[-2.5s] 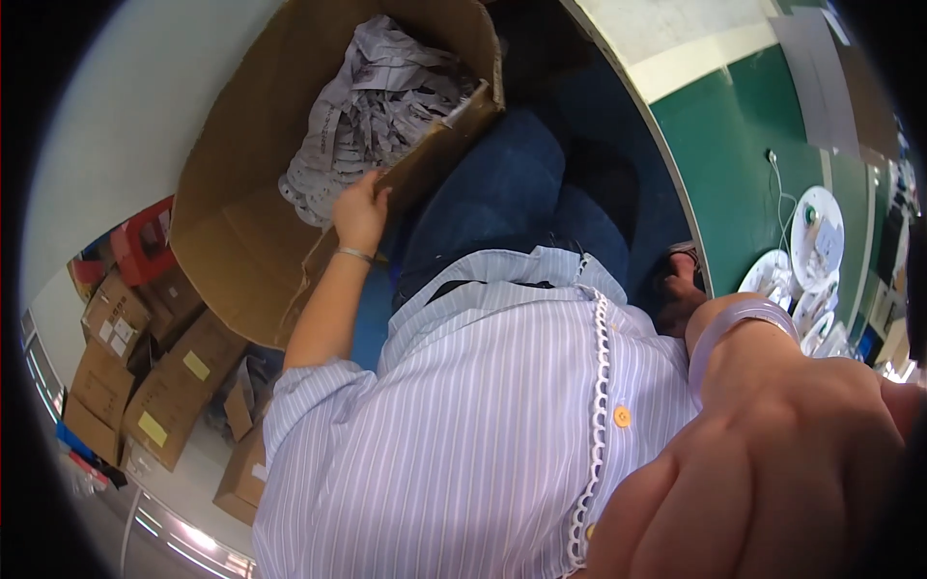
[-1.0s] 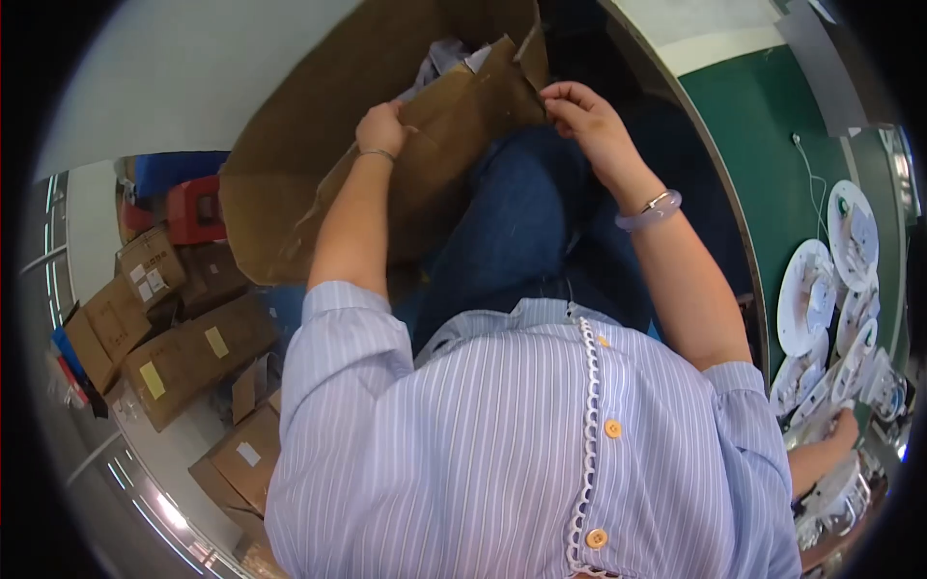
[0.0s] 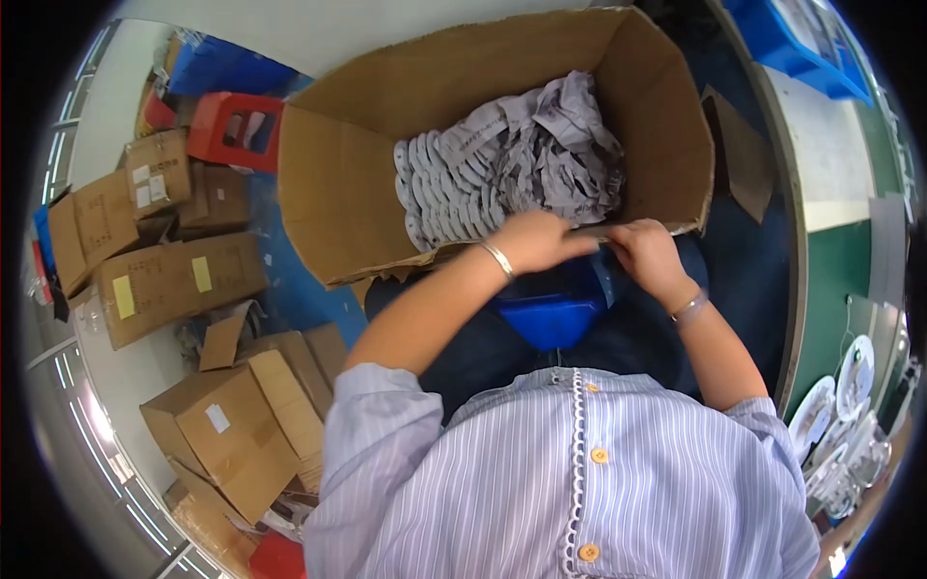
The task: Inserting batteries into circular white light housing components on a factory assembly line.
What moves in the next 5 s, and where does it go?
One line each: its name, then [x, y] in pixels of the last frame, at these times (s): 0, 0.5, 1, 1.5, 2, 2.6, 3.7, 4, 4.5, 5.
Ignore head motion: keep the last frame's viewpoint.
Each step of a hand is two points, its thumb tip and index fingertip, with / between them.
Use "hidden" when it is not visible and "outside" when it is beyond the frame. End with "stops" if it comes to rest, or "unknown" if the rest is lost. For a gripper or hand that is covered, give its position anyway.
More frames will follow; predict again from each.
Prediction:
large cardboard box: [492, 152] [479, 166] [484, 173] [496, 177] [468, 165] [497, 140] [497, 140] [497, 140] [497, 140] [479, 167]
stack of round white housings: hidden hidden hidden hidden [490, 210] [400, 120] [876, 155] [869, 162] stops
left hand: [584, 242]/[553, 237] [462, 220]/[462, 217] [490, 216]/[481, 215] [495, 223]/[493, 224] [481, 222]/[474, 216] [371, 153]/[372, 150] [839, 129]/[824, 123] [829, 107]/[784, 126] [429, 163]/[419, 168] [455, 224]/[433, 217]
right hand: [617, 247]/[618, 243] [638, 260]/[626, 251] [645, 253]/[641, 245] [647, 257]/[641, 248] [620, 258]/[608, 250] [578, 208]/[594, 163] [857, 265]/[851, 260] [855, 293]/[854, 281] [629, 211]/[642, 179] [655, 262]/[659, 268]

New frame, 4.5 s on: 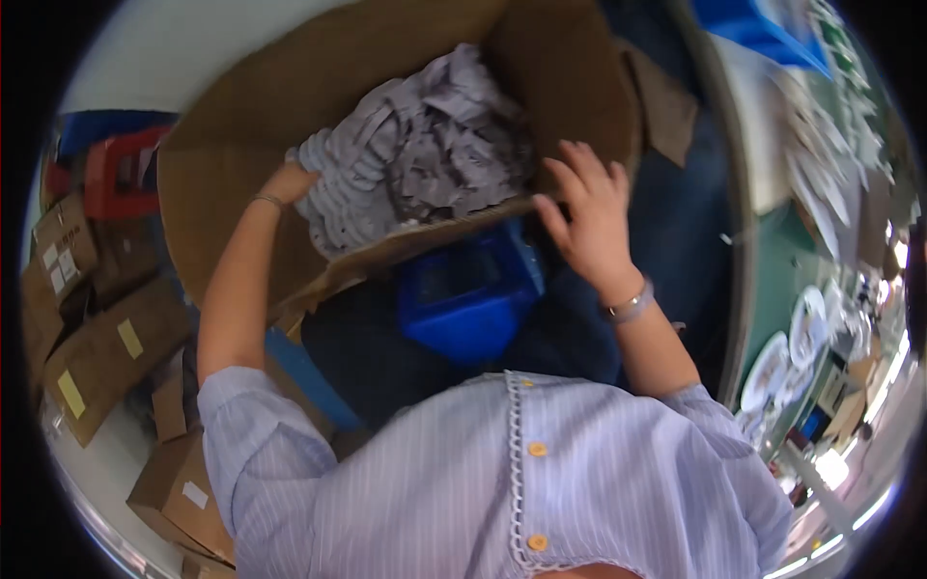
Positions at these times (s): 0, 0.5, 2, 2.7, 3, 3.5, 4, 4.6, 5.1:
large cardboard box: [398, 152] [373, 171] [382, 141] [392, 150] [392, 150] [392, 150] [392, 150] [392, 150] [356, 183]
stack of round white housings: hidden [355, 226] [296, 206] [852, 345] [810, 323] [810, 267] [815, 263] hidden hidden
left hand: [320, 176]/[311, 182] [359, 225]/[336, 222] [273, 218]/[262, 221] [791, 274]/[774, 244] [791, 283]/[769, 263] [796, 226]/[760, 184] [485, 114]/[489, 119] [321, 206]/[312, 209] [341, 241]/[318, 244]
right hand: [547, 207]/[559, 171] [580, 252]/[584, 253] [545, 204]/[549, 199] [804, 354]/[808, 297] [775, 330]/[777, 306] [783, 267]/[785, 258] [756, 323]/[761, 298] [508, 248]/[504, 193] [554, 275]/[544, 266]

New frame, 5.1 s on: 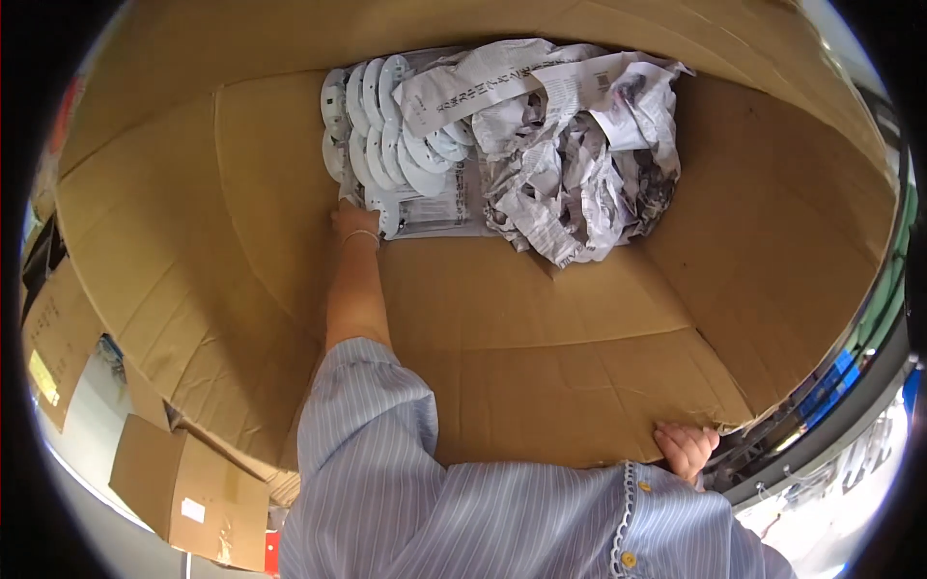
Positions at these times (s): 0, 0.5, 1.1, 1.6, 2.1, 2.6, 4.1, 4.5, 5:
large cardboard box: [471, 232] [471, 242] [478, 249] [515, 231] [545, 206] [564, 172] [564, 172] [564, 172] [539, 139]
stack of round white housings: [369, 210] [372, 210] [365, 219] [329, 218] [259, 257] hidden [845, 489] stops
left hand: [380, 213]/[345, 205] [381, 217]/[361, 211] [349, 222]/[334, 218] [301, 222]/[282, 206] [187, 301]/[165, 282] unknown
right hand: [661, 445]/[658, 434] [656, 454]/[672, 432] [646, 446]/[663, 431] [641, 423]/[655, 409] [640, 423]/[664, 409] outside/[638, 439] [793, 501]/[813, 500] [768, 536]/[777, 542] [747, 489]/[753, 491]

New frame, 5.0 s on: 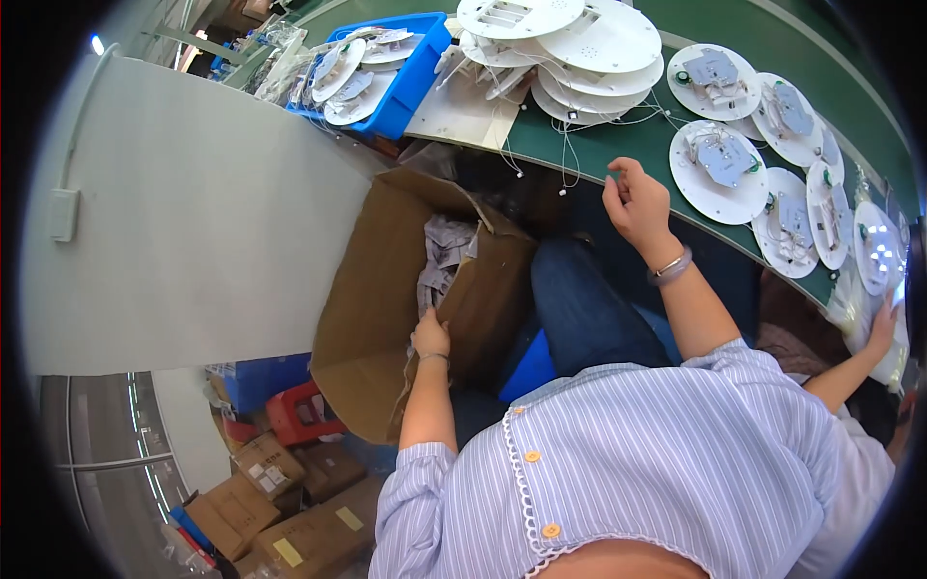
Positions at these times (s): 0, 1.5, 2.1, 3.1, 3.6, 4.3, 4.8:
large cardboard box: [420, 297] [417, 283] [410, 275] [434, 246] [414, 267] [415, 285] [412, 276]
left hand: [449, 321]/[435, 314] [412, 311]/[405, 310] [423, 324]/[415, 315] [467, 295]/[458, 284] [448, 309]/[443, 298] [442, 330]/[437, 320] [440, 313]/[434, 309]
right hand: [609, 182]/[612, 171] [599, 196]/[601, 191] [600, 191]/[602, 186] [595, 206]/[598, 201] [603, 193]/[609, 190] [340, 451]/[401, 310] [549, 559]/[536, 498]

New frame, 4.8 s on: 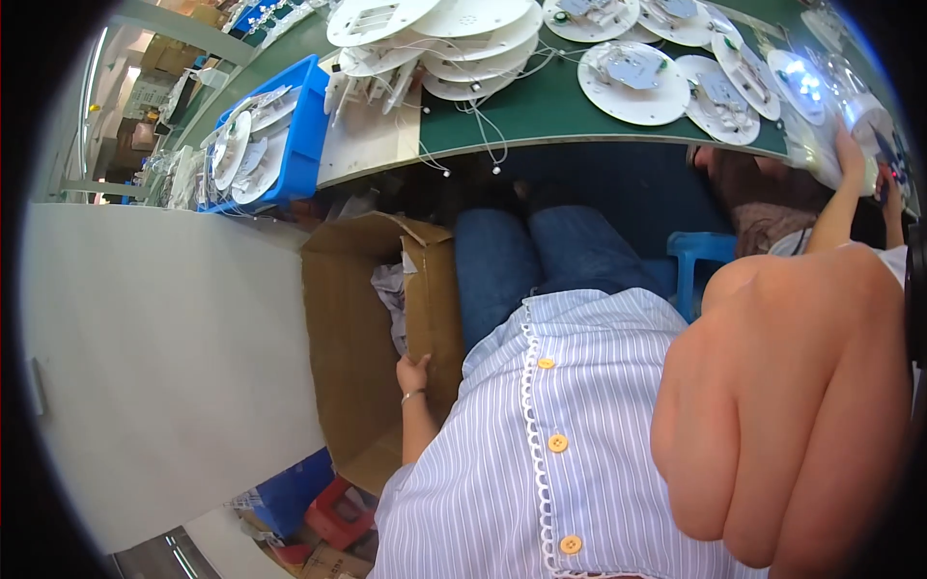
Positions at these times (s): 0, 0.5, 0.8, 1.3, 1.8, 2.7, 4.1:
large cardboard box: [384, 333] [373, 348] [364, 355] [371, 342] [360, 335] [395, 364] [395, 364]
round white housing with circuit board: hidden hidden hidden hidden hidden [381, 10] [277, 207]
left hand: [427, 357]/[419, 355] [425, 357]/[419, 352] [418, 359]/[413, 354] [418, 361]/[412, 359] [394, 356]/[373, 349] [433, 42]/[390, 9] [282, 250]/[274, 242]
right hand: [755, 524]/[684, 471] [758, 502]/[700, 458] [700, 481]/[653, 440] [670, 449]/[632, 414] [658, 337]/[627, 314] [495, 9]/outside outside

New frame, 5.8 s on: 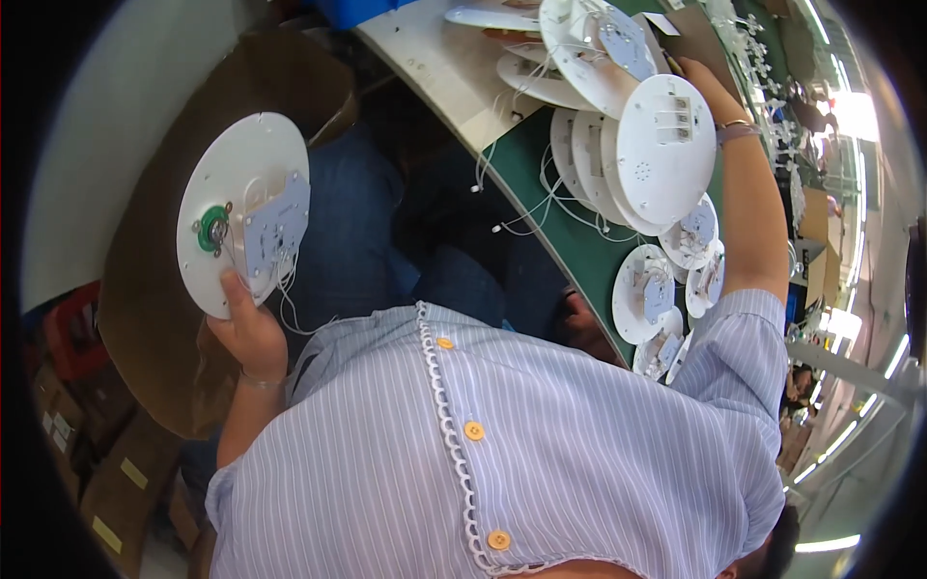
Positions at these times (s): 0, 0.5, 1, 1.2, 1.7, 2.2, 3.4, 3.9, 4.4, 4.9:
round white housing with circuit board: [243, 214] [332, 257] [386, 301] [467, 268] [488, 189] [440, 141] outside outside outside [612, 69]
round white housing with circuit board: hidden hidden hidden [435, 149] [435, 149] [536, 60] [639, 38] [690, 99] [715, 148] [715, 148]
handful of black batteries: hidden hidden hidden [773, 116] [691, 184] [613, 95] [760, 272] hidden hidden hidden
left hand: [229, 276]/[236, 250] [342, 297]/[326, 263] [386, 335]/[385, 309] [436, 295]/[460, 266] [458, 218]/[476, 184] [392, 158]/[384, 139] outside outside outside [516, 27]/[578, 13]
right hand: [663, 77]/[667, 68] [705, 70]/[704, 69] [760, 60]/[763, 50] [759, 87]/[774, 91] [681, 152]/[690, 144] [592, 66]/[599, 78] [767, 239]/[756, 235] [664, 551]/[662, 558] [660, 571]/outside outside

